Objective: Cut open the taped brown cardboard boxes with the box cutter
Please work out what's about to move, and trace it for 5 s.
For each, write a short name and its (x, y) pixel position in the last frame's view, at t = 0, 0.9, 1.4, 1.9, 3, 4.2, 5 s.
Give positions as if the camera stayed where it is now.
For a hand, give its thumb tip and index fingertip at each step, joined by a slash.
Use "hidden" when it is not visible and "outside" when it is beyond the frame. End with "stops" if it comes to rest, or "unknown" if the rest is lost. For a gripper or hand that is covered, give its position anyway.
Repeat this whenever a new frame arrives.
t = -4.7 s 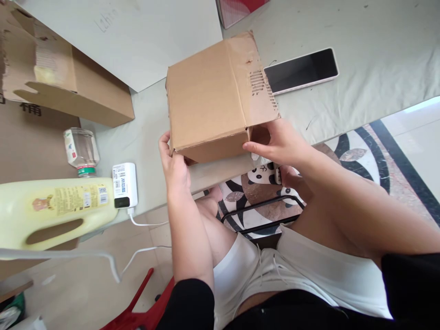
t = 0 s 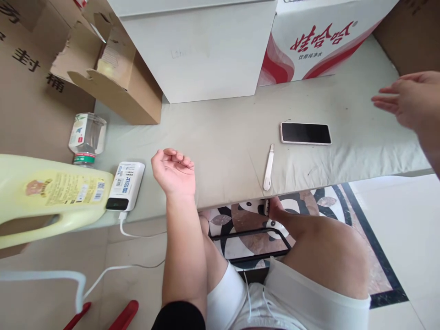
brown cardboard box: (115, 72) (115, 72) (157, 137) (223, 163) (232, 176) (202, 158) (242, 134)
left hand: (160, 148)/(170, 156) (118, 164)/(133, 174) (100, 185)/(110, 185) (157, 163)/(176, 161) (202, 153)/(204, 146) unknown
right hand: (390, 89)/(399, 82) (125, 115)/(119, 104) (194, 164)/(187, 173) (273, 193)/(263, 191) (274, 207)/(267, 196) (292, 186)/(263, 184) (285, 177)/(270, 158)

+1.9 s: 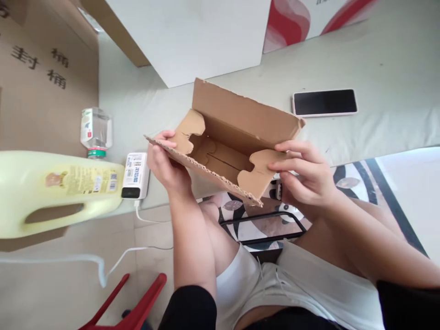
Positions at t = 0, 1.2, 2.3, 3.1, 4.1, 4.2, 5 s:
brown cardboard box: (225, 145) (236, 159) (199, 139) (245, 112) (237, 115) (237, 116) (247, 113)
white box cutter: (278, 157) (278, 157) (278, 157) hidden (280, 138) (280, 140) (298, 154)
left hand: (151, 147)/(174, 145) (200, 134)/(201, 126) unknown
right hand: (282, 173)/(270, 171) (283, 187)/(274, 176) (304, 163)/(270, 164) (296, 154)/(278, 133) (278, 155)/(274, 138) (283, 151)/(277, 135) unknown

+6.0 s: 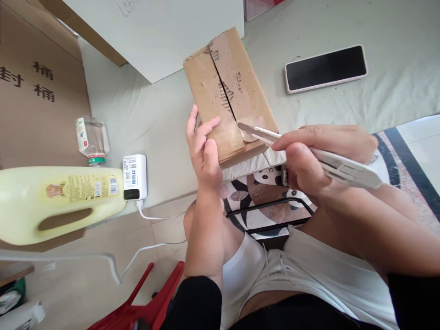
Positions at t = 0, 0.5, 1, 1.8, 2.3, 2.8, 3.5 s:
brown cardboard box: (230, 97) (231, 96) (236, 98) (242, 96) (241, 94) (207, 93) (215, 92)
white box cutter: (313, 158) (326, 140) (322, 151) (345, 138) (351, 135) (357, 95) (277, 112)
left hand: (209, 140)/(218, 122) (215, 148)/(219, 123) (222, 152)/(223, 126) (244, 166)/(221, 121) (245, 163)/(221, 119) (170, 141)/(151, 130) (183, 140)/(167, 133)
right hand: (283, 143)/(270, 157) (305, 127)/(284, 146) (292, 140)/(277, 156) (344, 115)/(304, 150) (367, 104)/(312, 138) (390, 66)/(341, 83) (269, 145)/(270, 126)

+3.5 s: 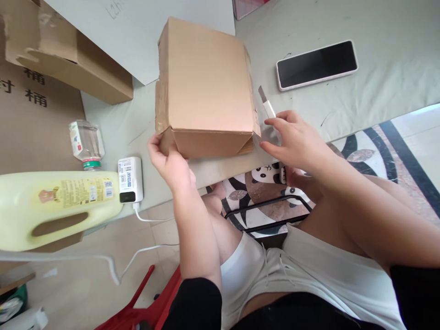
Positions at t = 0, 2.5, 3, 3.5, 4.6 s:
brown cardboard box: (206, 92) (219, 137) (208, 113) (218, 132) (243, 144)
left hand: (176, 141)/(160, 135) (144, 151)/(162, 134) (119, 142)/(144, 121) (171, 140)/(164, 135) (201, 145)/(196, 128)
right hand: (262, 144)/(263, 124) (290, 109)/(289, 104) (270, 116)/(284, 90) (289, 97)/(284, 104) (286, 105)/(286, 112)

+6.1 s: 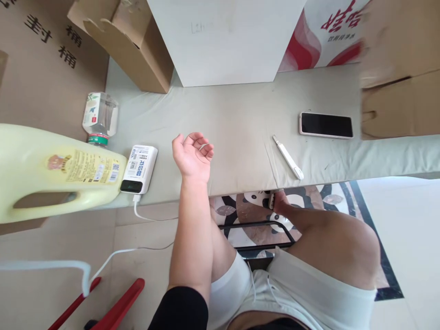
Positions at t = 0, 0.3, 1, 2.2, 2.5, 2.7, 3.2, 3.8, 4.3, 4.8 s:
brown cardboard box: (129, 44) (129, 44) (129, 44) (144, 70) (206, 115) (230, 133) (245, 140) (249, 141) (235, 117) (255, 126)
left hand: (179, 131)/(197, 136) (186, 127)/(203, 133) (176, 127)/(193, 135) (142, 154)/(140, 155) (127, 151)/(135, 137) (141, 145)/(147, 129) (203, 133)/(196, 136) (210, 144)/(218, 133) (187, 140)/(186, 131) (225, 146)/(237, 150)

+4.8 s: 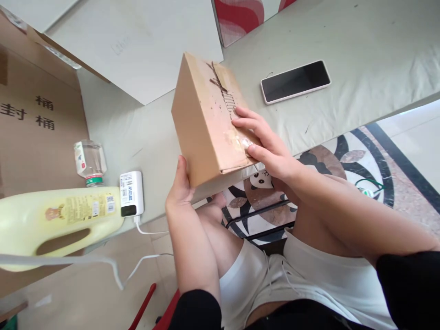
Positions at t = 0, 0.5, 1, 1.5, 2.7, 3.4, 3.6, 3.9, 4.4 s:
brown cardboard box: (213, 119) (186, 112) (174, 106) (170, 104) (143, 103) (199, 126) (202, 127) (207, 125) (198, 122)
white box cutter: hidden (258, 128) (246, 121) (236, 140) (238, 147) (255, 144) (255, 144) (255, 144) hidden
left hand: (174, 156)/(201, 151) (161, 148)/(181, 139) (152, 153)/(172, 137) (151, 154)/(168, 143) (143, 155)/(160, 139) (137, 158)/(164, 148) (124, 170)/(166, 153) (123, 176)/(161, 153) (152, 158)/(164, 139)
right hand: (244, 150)/(226, 126) (255, 137)/(253, 122) (254, 136)/(239, 128) (246, 146)/(229, 140) (243, 151)/(228, 144) (244, 153)/(234, 129) (246, 139)/(249, 111) (254, 135)/(261, 114) (247, 133)/(248, 132)

